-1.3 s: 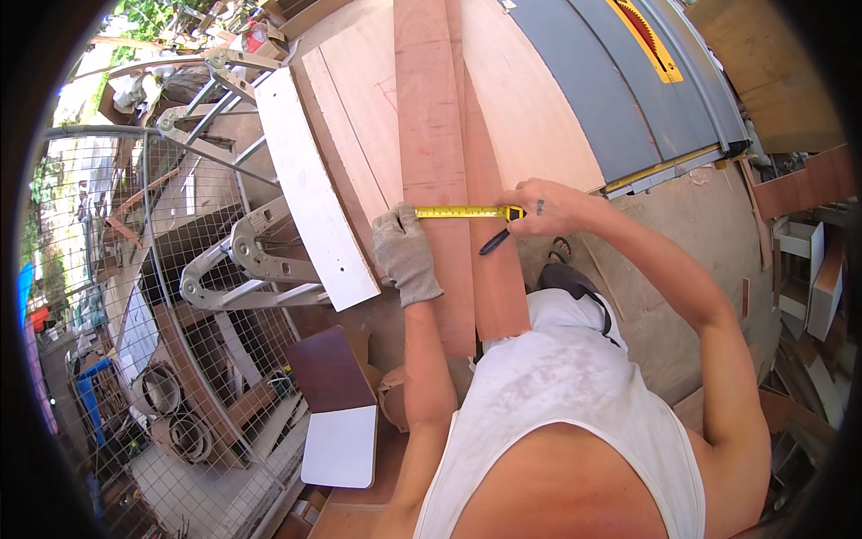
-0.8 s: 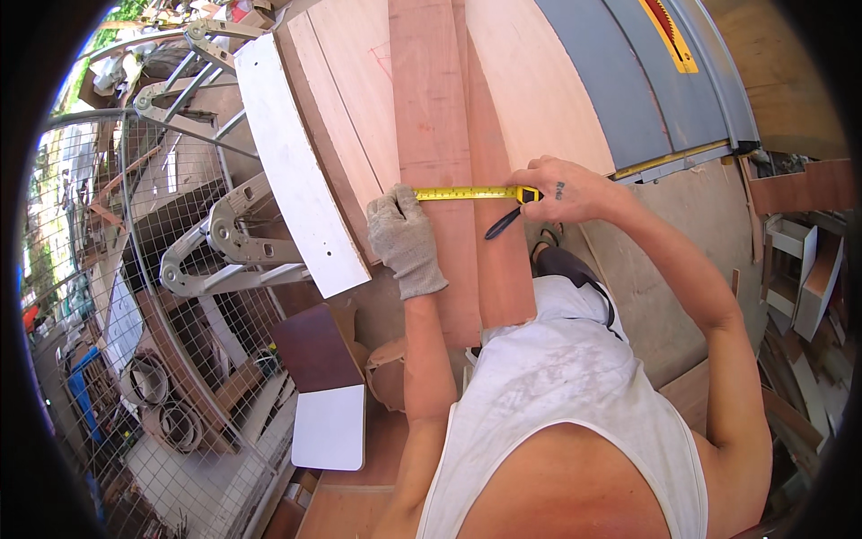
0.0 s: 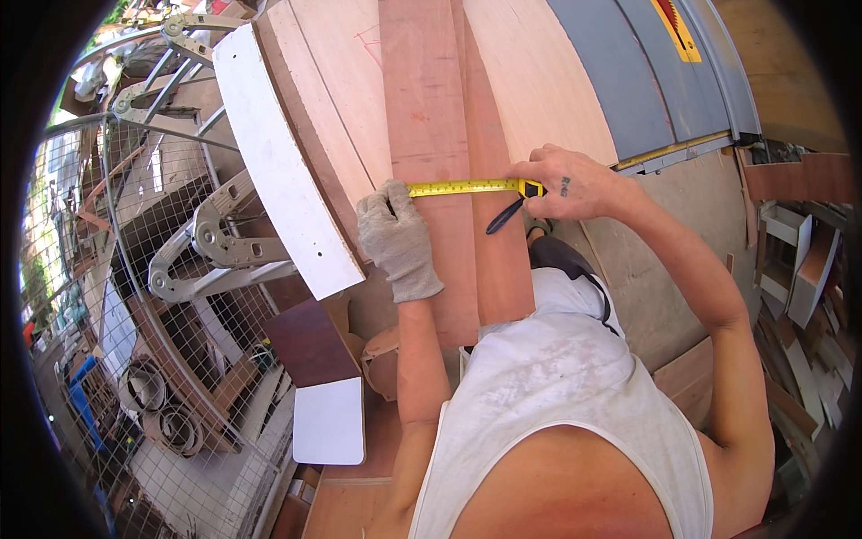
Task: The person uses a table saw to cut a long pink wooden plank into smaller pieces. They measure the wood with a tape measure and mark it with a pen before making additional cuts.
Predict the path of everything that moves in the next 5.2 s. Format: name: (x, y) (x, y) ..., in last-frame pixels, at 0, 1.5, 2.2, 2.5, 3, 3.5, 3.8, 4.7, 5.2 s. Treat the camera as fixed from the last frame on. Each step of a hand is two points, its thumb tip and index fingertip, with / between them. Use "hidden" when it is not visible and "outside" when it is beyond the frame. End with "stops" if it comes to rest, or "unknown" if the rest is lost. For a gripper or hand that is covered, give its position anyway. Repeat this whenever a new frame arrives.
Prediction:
yellow and black tape measure: (532, 189) (531, 190) (457, 178) (319, 207) (322, 185) (326, 160) stops
long pink plywood plank: (428, 132) (431, 141) (432, 36) (432, 36) (432, 36) (461, 86) (417, 117) (531, 179) (561, 115)
left hand: (397, 187)/(396, 194) (398, 191)/(391, 190) (426, 226)/(386, 203) (446, 233)/(383, 198) (474, 265)/(413, 231) (448, 275)/(382, 248) (431, 273)/(371, 240) (561, 369)/(646, 259) (648, 245)/(630, 224)
right hand: (540, 203)/(517, 177) (540, 204)/(515, 177) (449, 205)/(443, 140) (331, 221)/(313, 165) (295, 312)/(278, 346) unknown

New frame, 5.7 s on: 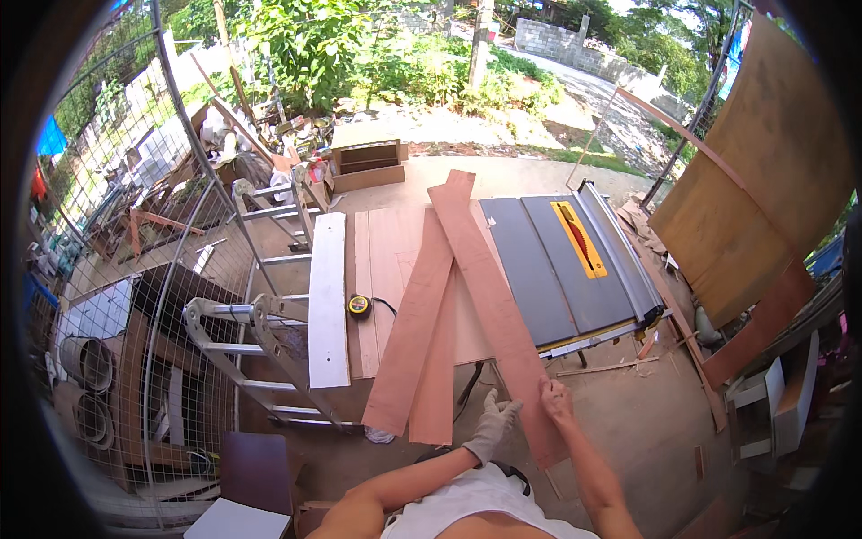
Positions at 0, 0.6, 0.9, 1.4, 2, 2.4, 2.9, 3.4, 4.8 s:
long pink plywood plank: (493, 303) (614, 443) (608, 474) (584, 465) (582, 452) (591, 430) (546, 421) (516, 421) (535, 402)
long pink plywood strip: (422, 299) (422, 299) (422, 299) (422, 299) (419, 294) (442, 319) (440, 316) (296, 284) (329, 280)
shorter pink plywood strip: (438, 364) (438, 364) (438, 364) (438, 364) (438, 364) (423, 289) (415, 275) (294, 253) (313, 252)
left hand: (523, 400)/(498, 392) (590, 452)/(600, 441) (586, 480)/(595, 469) (588, 388)/(611, 394) (393, 380)/(356, 372) (429, 418)/(395, 407) (438, 393)/(437, 389) (267, 330)/(260, 328) (355, 365)/(312, 339)
right hand: (542, 382)/(545, 392) (556, 511)/(572, 493) (530, 511)/(534, 506) (552, 512)/(562, 502) (556, 526)/(564, 525) (570, 512)/(580, 514) (561, 499)/(567, 497) (546, 501)/(547, 495) (542, 497)/(546, 489)

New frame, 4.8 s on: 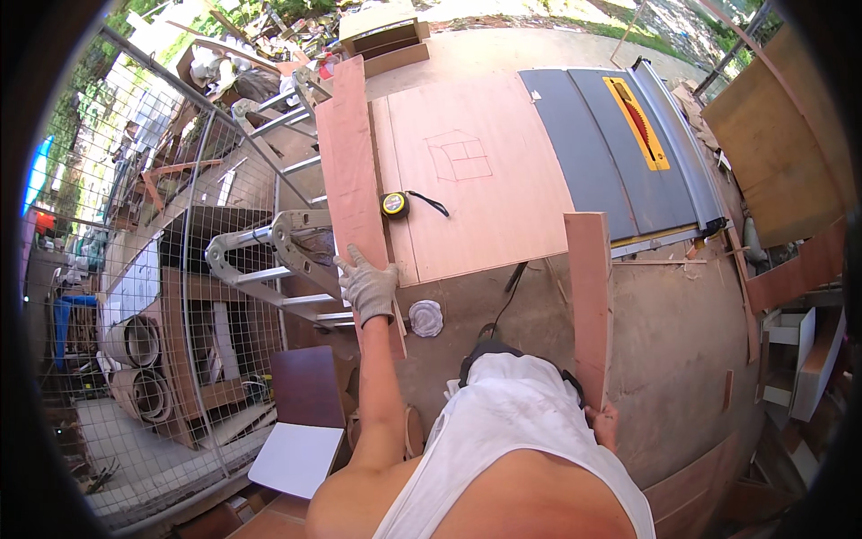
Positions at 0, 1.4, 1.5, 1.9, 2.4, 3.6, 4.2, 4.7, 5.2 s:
yellow and black tape measure: (395, 205) (398, 200) (398, 199) (395, 178) (393, 153) stops
long pink plywood plank: (591, 310) (629, 314) (633, 313) (625, 293) (629, 299) (617, 301) (620, 290) (623, 282) (656, 230)
left hand: (395, 271)/(345, 249) (400, 220)/(401, 192) (398, 216)/(401, 190) (402, 164)/(398, 142) (418, 396)/(421, 383) (391, 390)/(393, 381) (410, 256)/(377, 217) (375, 243)/(329, 225) (374, 241)/(333, 223)
right hand: (587, 410)/(591, 401) (616, 395)/(622, 391) (618, 394)/(624, 390) (600, 390)/(606, 387) (592, 394)/(599, 390) (579, 393)/(587, 384) (581, 380)/(589, 369) (591, 369)/(597, 361) (650, 303)/(657, 294)

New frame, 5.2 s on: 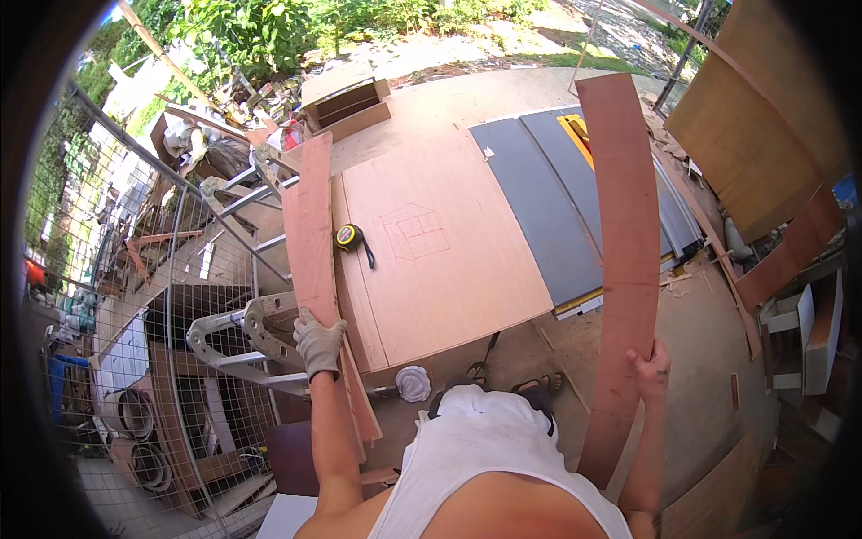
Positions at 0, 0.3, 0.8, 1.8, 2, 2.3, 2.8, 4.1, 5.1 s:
yellow and black tape measure: (347, 237) (347, 237) (347, 237) (350, 244) (372, 328) (454, 445) (481, 486) (446, 447) (455, 449)
long pink plywood plank: (629, 269) (621, 164) (446, 237) (469, 270) (455, 279) stops
long pink plywood strip: (314, 263) (316, 298) stops
shorter pink plywood strip: (292, 229) (358, 393) stops
left hand: (342, 325)/(301, 310) (489, 344)/(460, 308) (418, 440)/(420, 427) (455, 456)/(446, 455) (438, 435)/(396, 430) (483, 441)/(438, 434) (497, 494)/(471, 481) (443, 434)/(440, 432) (452, 437)/(450, 433)
right hand: (629, 350)/(637, 338) (624, 134)/(615, 130) (451, 201)/(446, 208) (352, 257)/(352, 233) (364, 345)/(370, 326) (450, 450)/(440, 439) (495, 381)/(500, 375) (463, 324)/(459, 317) (457, 231)/(449, 218)

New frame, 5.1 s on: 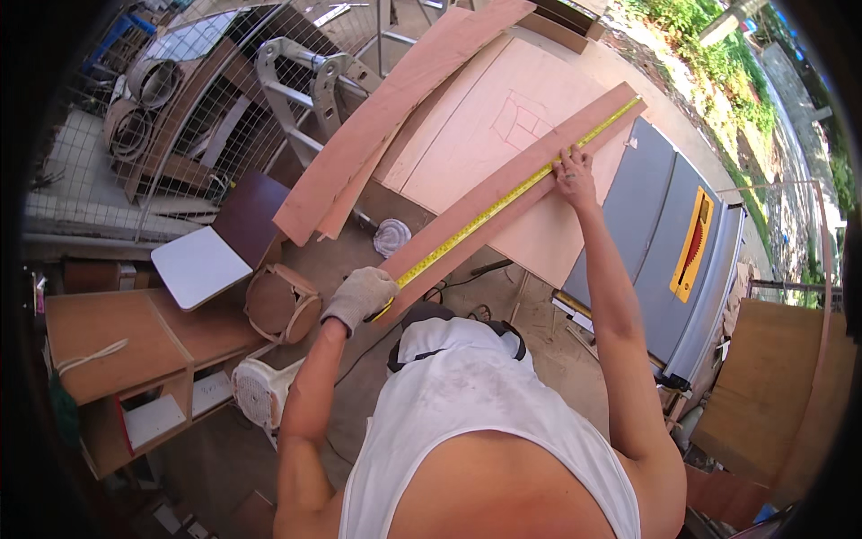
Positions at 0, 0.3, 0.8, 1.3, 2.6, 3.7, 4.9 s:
yellow and black tape measure: (380, 307) (356, 343) (357, 342) (355, 344) (345, 336) (342, 329) (341, 327)
left hand: (386, 296)/(388, 292) (364, 335)/(365, 332) (361, 336)/(365, 333) (360, 335)/(367, 331) (358, 324)/(363, 324) (355, 313)/(357, 318) (351, 315)/(354, 318)
right hand: (557, 165)/(562, 151) (566, 166)/(572, 152) (569, 161)/(575, 147) (566, 164)/(573, 149) (575, 188)/(581, 175) (578, 187)/(581, 176) outside

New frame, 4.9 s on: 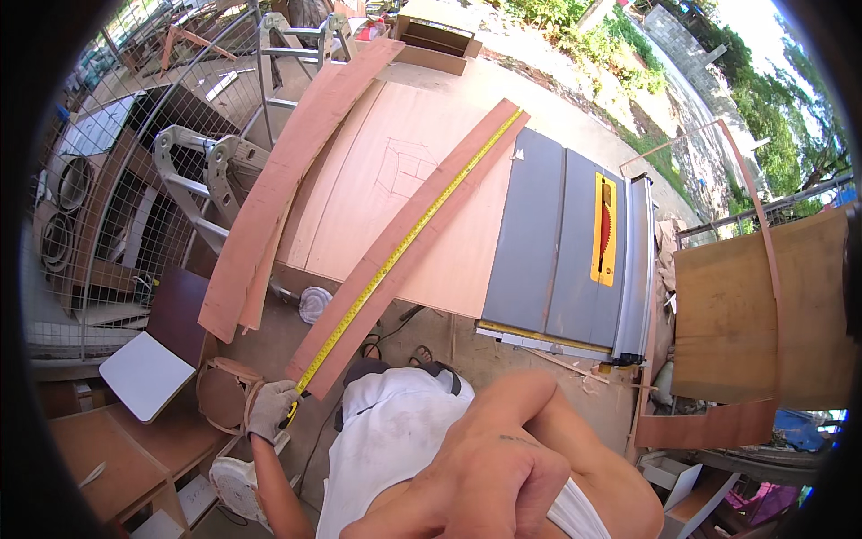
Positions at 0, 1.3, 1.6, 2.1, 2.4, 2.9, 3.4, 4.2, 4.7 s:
yellow and black tape measure: (290, 410) (290, 408) (293, 413) (372, 394) (436, 344) (462, 350) (471, 385) (397, 271) (359, 206)
left hand: (294, 396)/(299, 398) (295, 397)/(299, 399) (299, 396)/(304, 398) (374, 390)/(377, 382) (433, 361)/(417, 328) (317, 373)/(301, 374) (285, 355)/(299, 350) (277, 345)/(296, 349) (277, 343)/(290, 347)
right hand: outside (483, 416)/(464, 410) (440, 365)/(430, 344) (445, 254)/(428, 252) (436, 278)/(422, 290) (446, 316)/(438, 327) (469, 350)/(454, 346) (412, 302)/(382, 279) (343, 177)/(355, 182)

